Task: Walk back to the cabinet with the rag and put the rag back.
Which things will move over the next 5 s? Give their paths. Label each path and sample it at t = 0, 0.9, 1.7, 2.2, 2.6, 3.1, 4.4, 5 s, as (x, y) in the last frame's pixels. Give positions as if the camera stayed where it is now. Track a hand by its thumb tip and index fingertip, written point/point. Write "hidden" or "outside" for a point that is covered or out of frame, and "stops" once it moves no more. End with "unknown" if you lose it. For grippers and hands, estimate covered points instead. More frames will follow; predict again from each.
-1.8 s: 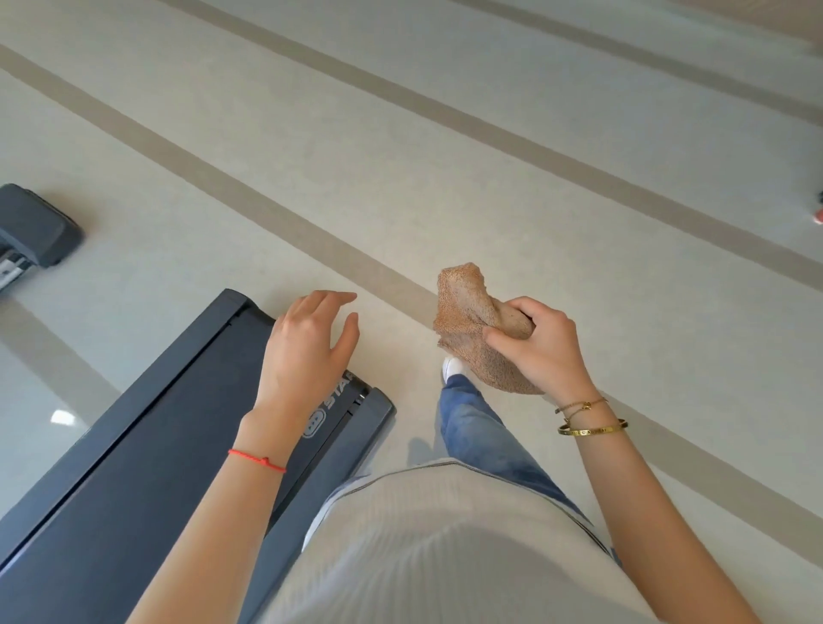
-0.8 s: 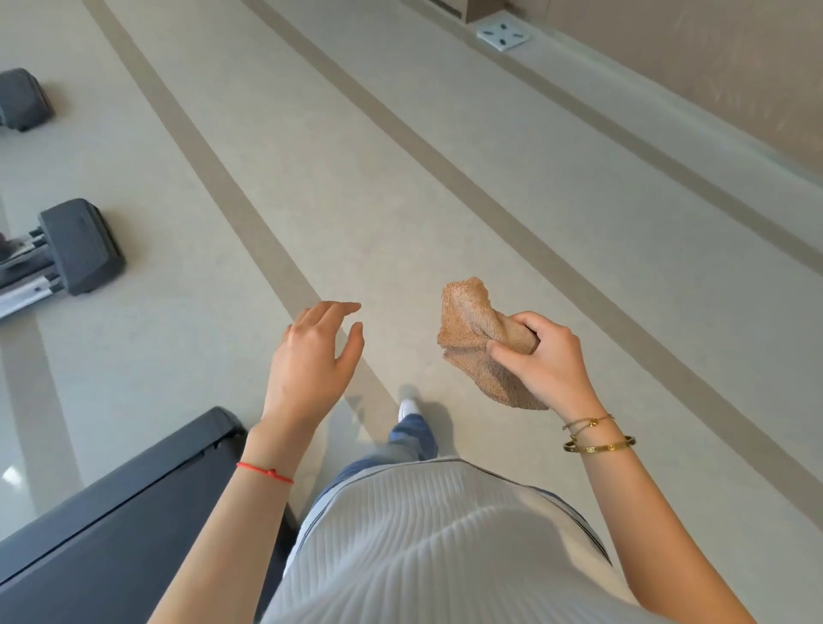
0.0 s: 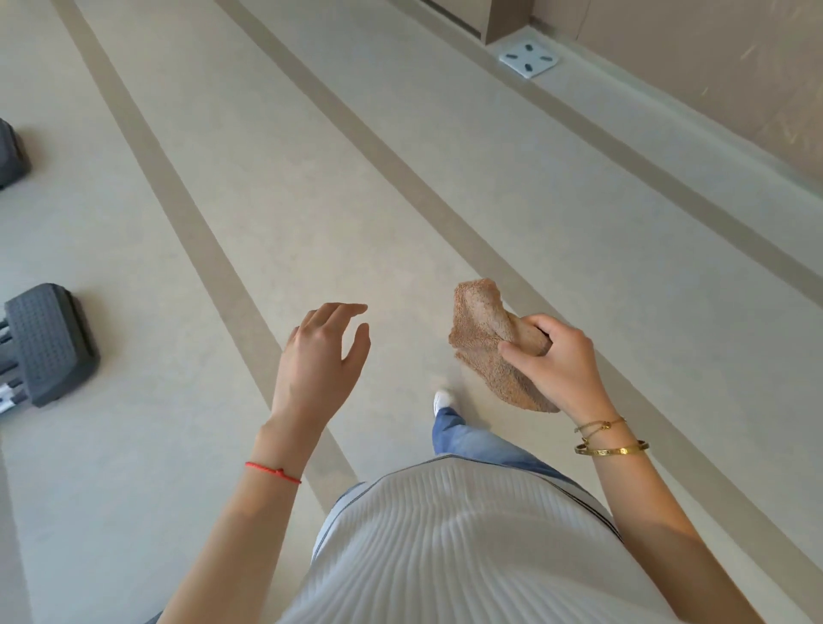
tan rag: (495, 345) (391, 32) outside outside outside outside outside outside
left hand: (360, 327)/(362, 310) (309, 13)/(309, 10) outside outside outside outside outside outside
right hand: (500, 346)/(508, 334) (394, 32)/(399, 26) outside outside outside outside outside outside

